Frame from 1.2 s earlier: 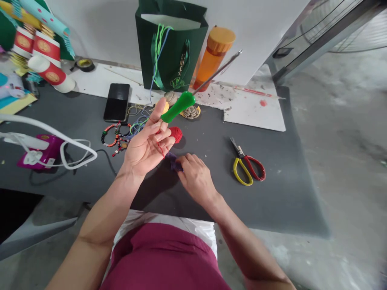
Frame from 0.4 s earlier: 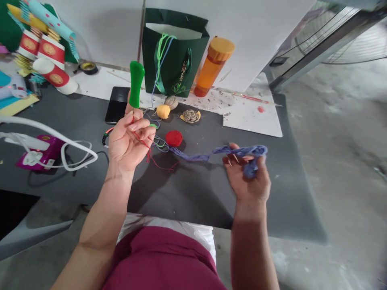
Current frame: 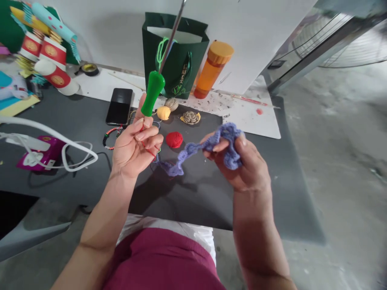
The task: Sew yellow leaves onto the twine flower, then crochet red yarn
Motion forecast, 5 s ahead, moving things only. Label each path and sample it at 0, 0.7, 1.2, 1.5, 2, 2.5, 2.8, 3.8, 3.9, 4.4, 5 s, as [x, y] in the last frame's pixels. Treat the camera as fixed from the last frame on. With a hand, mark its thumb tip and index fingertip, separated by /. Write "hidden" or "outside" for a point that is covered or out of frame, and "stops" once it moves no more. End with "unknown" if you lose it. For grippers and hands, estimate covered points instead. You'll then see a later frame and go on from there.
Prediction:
green-handled crochet hook: [154, 89] [302, 242] [222, 145] [221, 162] [221, 164] [228, 162] [228, 151] [232, 158] [230, 153] [223, 163] [231, 161]
blue-purple crocheted strip: [212, 145] [134, 127] stops
red yarn strand: [149, 150] [207, 241] [170, 166] [181, 153] [183, 151] [190, 156] stops
left hand: [148, 115]/[140, 90] [236, 222]/[240, 191] [196, 143]/[195, 120] [196, 153]/[192, 129] [194, 154]/[189, 132] [195, 158]/[193, 137] [196, 158]/[197, 141] [195, 157]/[193, 137] stops
right hand: [237, 137]/[214, 151] [142, 120]/[144, 119] [208, 152]/[205, 136] [198, 158]/[199, 155] [200, 160]/[200, 157] [207, 158]/[208, 156] [219, 150]/[213, 152] [219, 156]/[214, 156] [220, 152]/[213, 154] [205, 161]/[203, 156] [214, 158]/[211, 157]

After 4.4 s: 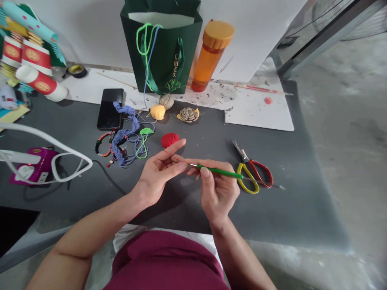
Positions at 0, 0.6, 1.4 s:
green-handled crochet hook: [223, 172] [233, 168] [213, 185]
right hand: [202, 169]/[198, 165] [213, 165]/[209, 163] [191, 172]/[189, 169]

